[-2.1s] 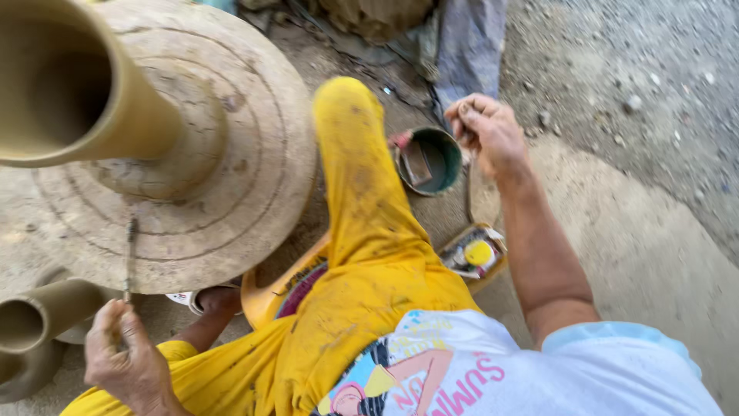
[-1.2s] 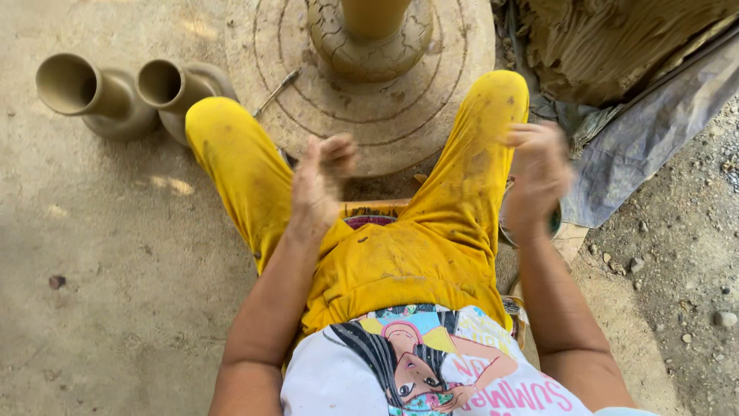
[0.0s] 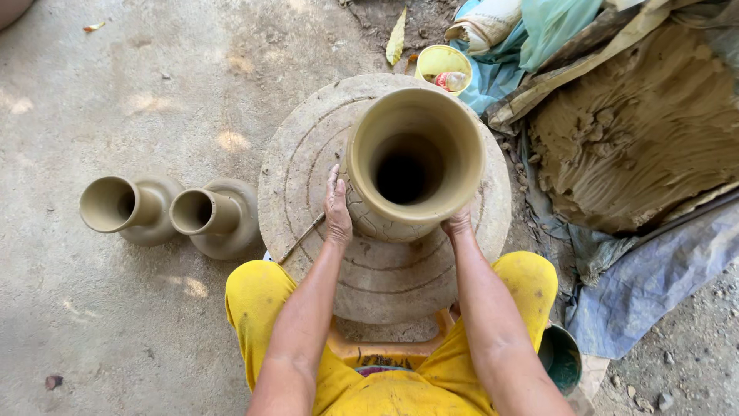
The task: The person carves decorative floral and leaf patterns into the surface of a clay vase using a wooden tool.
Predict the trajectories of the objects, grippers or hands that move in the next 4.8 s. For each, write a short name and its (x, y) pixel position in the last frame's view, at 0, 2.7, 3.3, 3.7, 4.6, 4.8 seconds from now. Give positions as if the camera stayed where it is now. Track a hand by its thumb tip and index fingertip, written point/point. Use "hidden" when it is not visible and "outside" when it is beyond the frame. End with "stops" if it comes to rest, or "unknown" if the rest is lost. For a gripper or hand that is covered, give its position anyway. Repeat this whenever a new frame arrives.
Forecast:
carved clay vase with flared neck: (404, 176) (375, 137) (343, 150) (280, 200) (154, 375) (190, 378)
left hand: (342, 183)/(338, 169) (275, 108)/(300, 96) (241, 132)/(254, 110) (181, 194)/(197, 176) (158, 408)/(157, 390) (184, 405)/(185, 391)

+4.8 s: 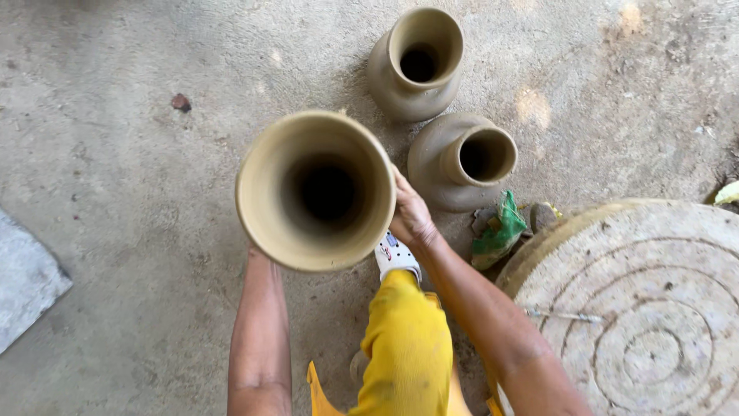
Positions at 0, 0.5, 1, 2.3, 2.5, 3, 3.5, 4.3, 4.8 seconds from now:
carved clay vase with flared neck: (321, 194) (323, 163) stops
smooth clay vase with narrow neck: (462, 161) (462, 161) (462, 161) (439, 155) (440, 155) (441, 169) (561, 246) (640, 396) (674, 355)
left hand: (262, 177)/(267, 159) (271, 170)/(269, 155) (271, 171)/(269, 156) (400, 142)/(380, 139) (401, 138)/(386, 137) (403, 178)/(384, 164) (504, 252)/(482, 204) (621, 391)/(611, 356) (657, 339)/(655, 305)
right hand: (386, 186)/(381, 161) (378, 175)/(376, 159) (368, 174)/(371, 160) (496, 176)/(485, 177) (491, 149)/(479, 146) (490, 148)/(483, 146) (637, 270)/(629, 257) outside (729, 407)/(719, 396)

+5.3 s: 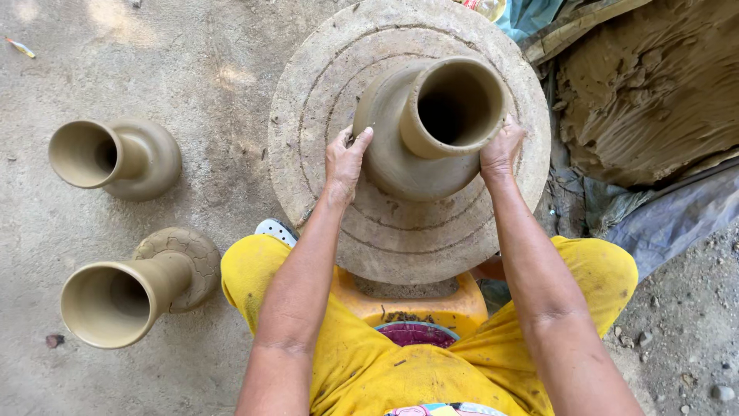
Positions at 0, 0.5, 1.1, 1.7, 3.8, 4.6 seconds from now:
smooth clay vase with narrow neck: (427, 127) (447, 209) stops
thin wooden carving tool: hidden (319, 171) (417, 308) (515, 353) (541, 186) (487, 198)
round grooved pottery wheel: (409, 141) (409, 141) (409, 141) (409, 141) (392, 194) (389, 192)
left hand: (370, 130)/(362, 123) (315, 195)/(292, 172) (422, 334)/(418, 338) (434, 382)/(447, 372) (364, 283)/(383, 258) (318, 234)/(299, 176)
right hand: (492, 109)/(484, 107) (477, 191)/(474, 174) (444, 384)/(446, 367) (575, 400)/(550, 383) (515, 174)/(522, 176) (477, 182)/(479, 181)

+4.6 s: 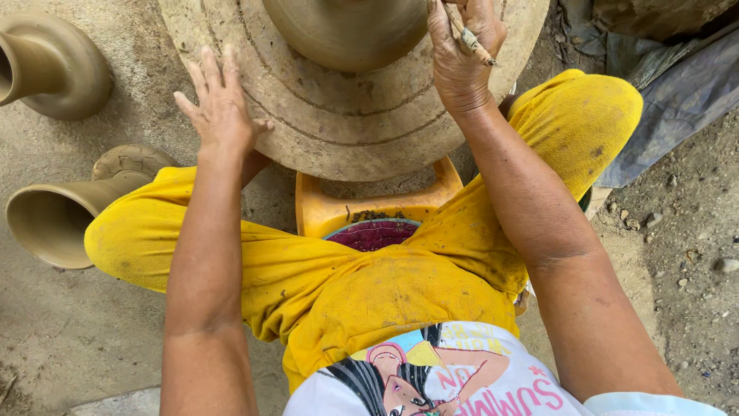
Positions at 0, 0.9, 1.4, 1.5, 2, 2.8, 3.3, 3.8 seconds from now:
thin wooden carving tool: (464, 35) (489, 29) (457, 47) (454, 51) (433, 53) (430, 48) stops
left hand: (271, 120)/(226, 45) (280, 147)/(252, 59) (276, 124)/(228, 35) (279, 126)/(225, 35) (286, 146)/(238, 63) (309, 172)/(274, 105) (323, 176)/(298, 136) (316, 158)/(281, 104)
right hand: (436, 2)/(440, 1) (445, 1)/(444, 12) (436, 3)/(438, 8) (435, 2)/(435, 6) (416, 9)/(423, 16) stops

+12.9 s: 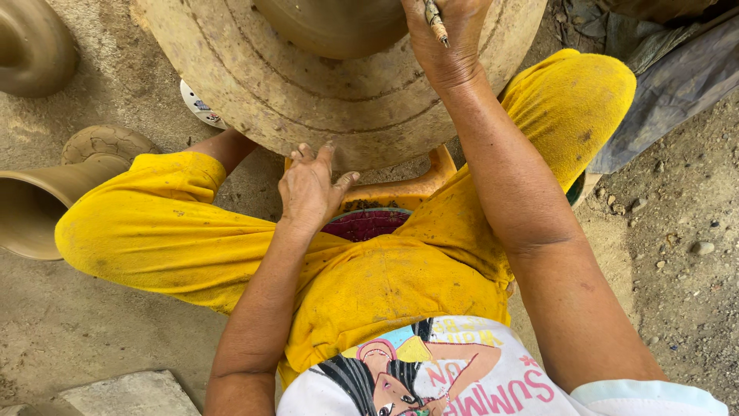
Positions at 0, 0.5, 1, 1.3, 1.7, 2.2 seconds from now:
thin wooden carving tool: hidden hidden (455, 35) (439, 118) (430, 117) outside
left hand: (357, 179)/(327, 146) (395, 201)/(376, 160) (390, 193)/(381, 159) (373, 150)/(363, 114) (374, 158)/(370, 137) (303, 40)/(293, 33)

